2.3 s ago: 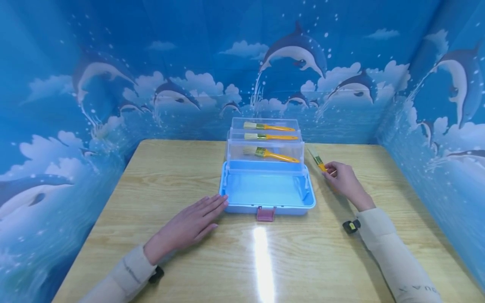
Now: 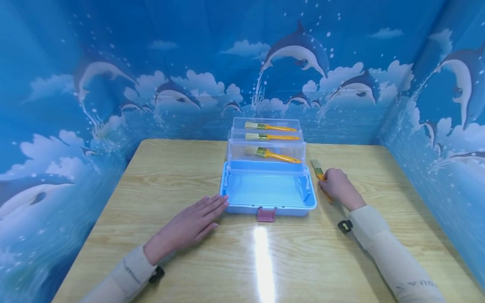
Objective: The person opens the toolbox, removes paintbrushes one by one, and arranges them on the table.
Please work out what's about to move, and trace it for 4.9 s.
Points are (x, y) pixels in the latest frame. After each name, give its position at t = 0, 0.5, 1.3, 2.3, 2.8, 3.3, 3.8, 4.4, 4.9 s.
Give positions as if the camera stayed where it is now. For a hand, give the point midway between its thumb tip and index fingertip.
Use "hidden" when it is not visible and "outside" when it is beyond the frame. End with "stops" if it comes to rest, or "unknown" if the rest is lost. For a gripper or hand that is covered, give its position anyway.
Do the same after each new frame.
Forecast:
right hand: (322, 184) (321, 185) (323, 181) (306, 161) (291, 159) (281, 160) (275, 158) (272, 159) (272, 161)

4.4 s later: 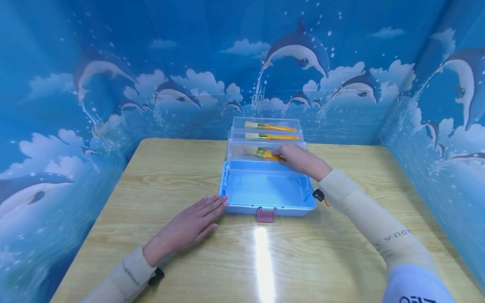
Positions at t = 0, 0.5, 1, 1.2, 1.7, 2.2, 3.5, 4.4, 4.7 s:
wide yellow-handled paintbrush: (271, 156) (271, 157) (271, 160) (271, 160) (270, 159) (271, 157) (275, 155) (281, 156) (283, 156)
right hand: (272, 159) (272, 161) (274, 165) (275, 166) (274, 163) (274, 160) (281, 158) (286, 159) (288, 159)

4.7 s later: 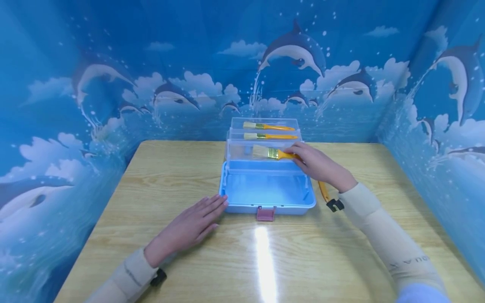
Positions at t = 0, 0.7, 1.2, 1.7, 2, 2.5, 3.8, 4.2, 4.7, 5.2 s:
wide yellow-handled paintbrush: (281, 155) (289, 153) (295, 154) (301, 156) (306, 156) (313, 157) (327, 167) (331, 169) (333, 169) (335, 168)
right hand: (287, 158) (295, 157) (301, 157) (307, 160) (312, 160) (318, 161) (331, 173) (334, 176) (335, 177) (338, 175)

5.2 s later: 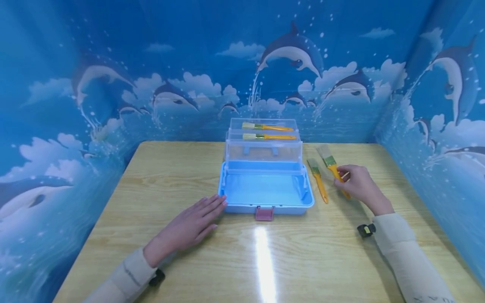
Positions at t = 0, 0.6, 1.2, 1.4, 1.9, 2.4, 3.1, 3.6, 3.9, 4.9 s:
wide yellow-handled paintbrush: (333, 168) (330, 170) (327, 170) (327, 170) (325, 171) (322, 171) (322, 173) (315, 175) stops
right hand: (336, 175) (333, 177) (333, 180) (333, 180) (332, 180) (332, 181) (332, 182) (332, 173) (323, 164) (293, 142)

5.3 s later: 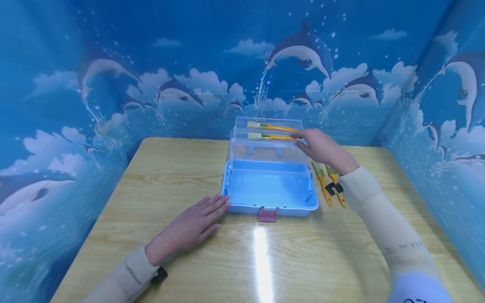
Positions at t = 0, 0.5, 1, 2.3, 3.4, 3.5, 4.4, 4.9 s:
narrow yellow-handled paintbrush: (274, 137) (274, 137) (273, 138) (273, 136) (275, 132) (275, 132) (282, 134) (288, 135)
right hand: (292, 141) (283, 137) (278, 140) (274, 139) (277, 135) (277, 135) (284, 138) (290, 139)

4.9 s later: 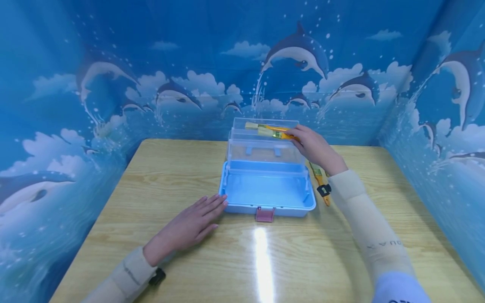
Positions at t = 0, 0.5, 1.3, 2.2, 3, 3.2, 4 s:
narrow yellow-handled paintbrush: (284, 136) (292, 135) (299, 137) (311, 142) (324, 150) (326, 154) (336, 164)
right hand: (287, 139) (294, 137) (300, 139) (312, 145) (324, 154) (327, 158) (337, 167)

